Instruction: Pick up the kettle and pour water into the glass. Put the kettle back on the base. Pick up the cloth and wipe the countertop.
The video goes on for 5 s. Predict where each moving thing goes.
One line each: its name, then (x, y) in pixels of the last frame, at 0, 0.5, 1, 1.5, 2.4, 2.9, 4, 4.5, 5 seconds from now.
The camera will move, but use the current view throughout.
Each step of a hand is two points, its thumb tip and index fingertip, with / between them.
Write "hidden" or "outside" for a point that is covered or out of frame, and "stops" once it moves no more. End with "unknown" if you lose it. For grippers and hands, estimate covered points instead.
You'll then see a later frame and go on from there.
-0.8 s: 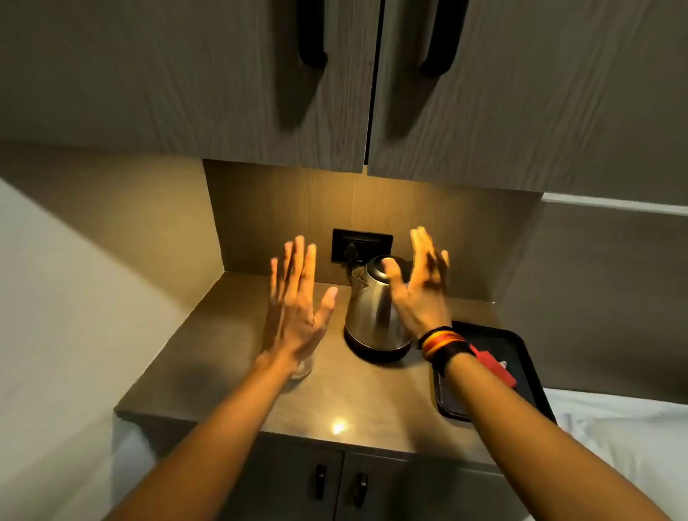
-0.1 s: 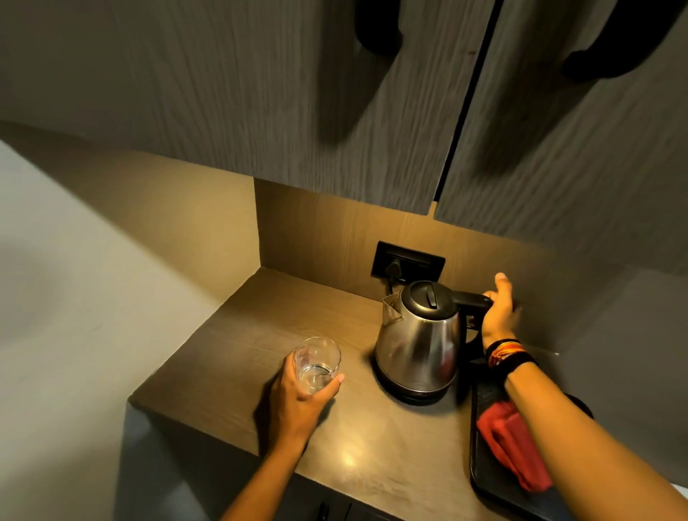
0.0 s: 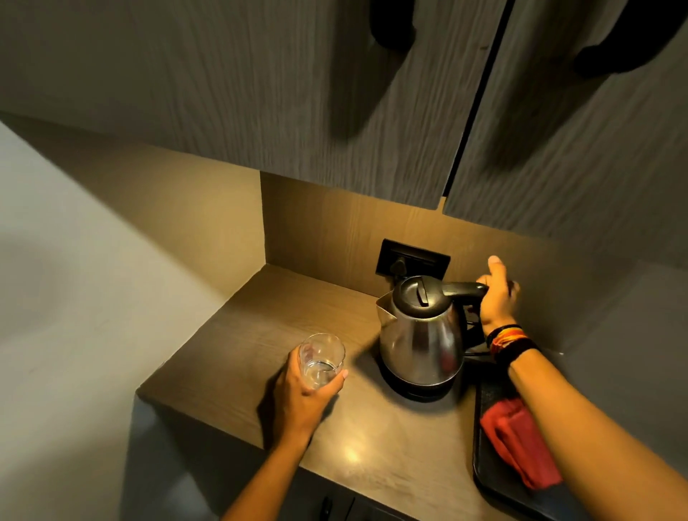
stainless steel electric kettle: (424, 333) (409, 340) (401, 334) (406, 334) (409, 332) (408, 334) (434, 336) (430, 336) (428, 335)
right hand: (488, 258)/(484, 284) (423, 233)/(443, 277) (385, 229)/(409, 270) (380, 235)/(405, 271) (387, 234)/(413, 270) (385, 235)/(412, 271) (519, 293)/(509, 312) (513, 288)/(502, 310) (490, 456)/(506, 435)

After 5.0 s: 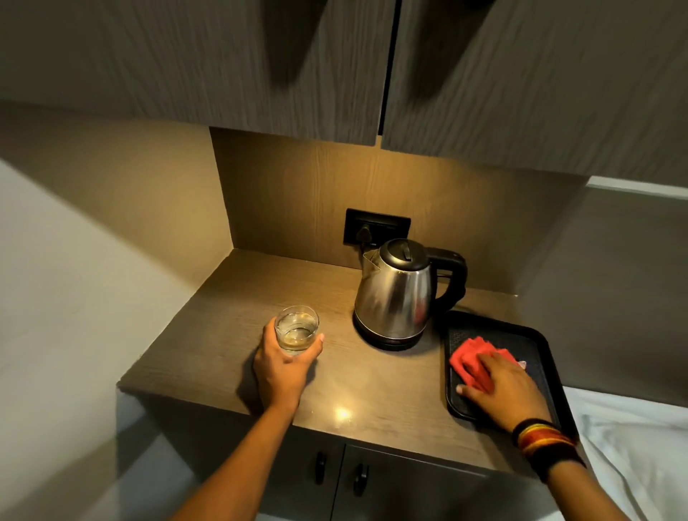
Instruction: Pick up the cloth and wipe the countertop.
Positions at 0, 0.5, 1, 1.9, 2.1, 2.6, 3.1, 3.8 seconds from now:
clear drinking glass: (297, 329) (285, 312) (261, 300) (241, 302) (232, 307) (230, 309) (231, 313) (298, 330)
red cloth: (483, 364) (486, 320) (341, 358) (325, 328) (286, 296) (318, 326) (280, 360) (481, 368)
left hand: (322, 337)/(279, 319) (313, 321)/(273, 299) (287, 314)/(249, 284) (270, 310)/(232, 285) (263, 315)/(220, 289) (260, 320)/(220, 295) (261, 322)/(221, 300) (322, 340)/(282, 316)
right hand: (460, 388)/(473, 369) (487, 339)/(490, 307) (322, 374)/(348, 347) (317, 347)/(328, 319) (274, 313)/(279, 291) (310, 343)/(323, 317) (280, 396)/(277, 359) (501, 376)/(491, 349)

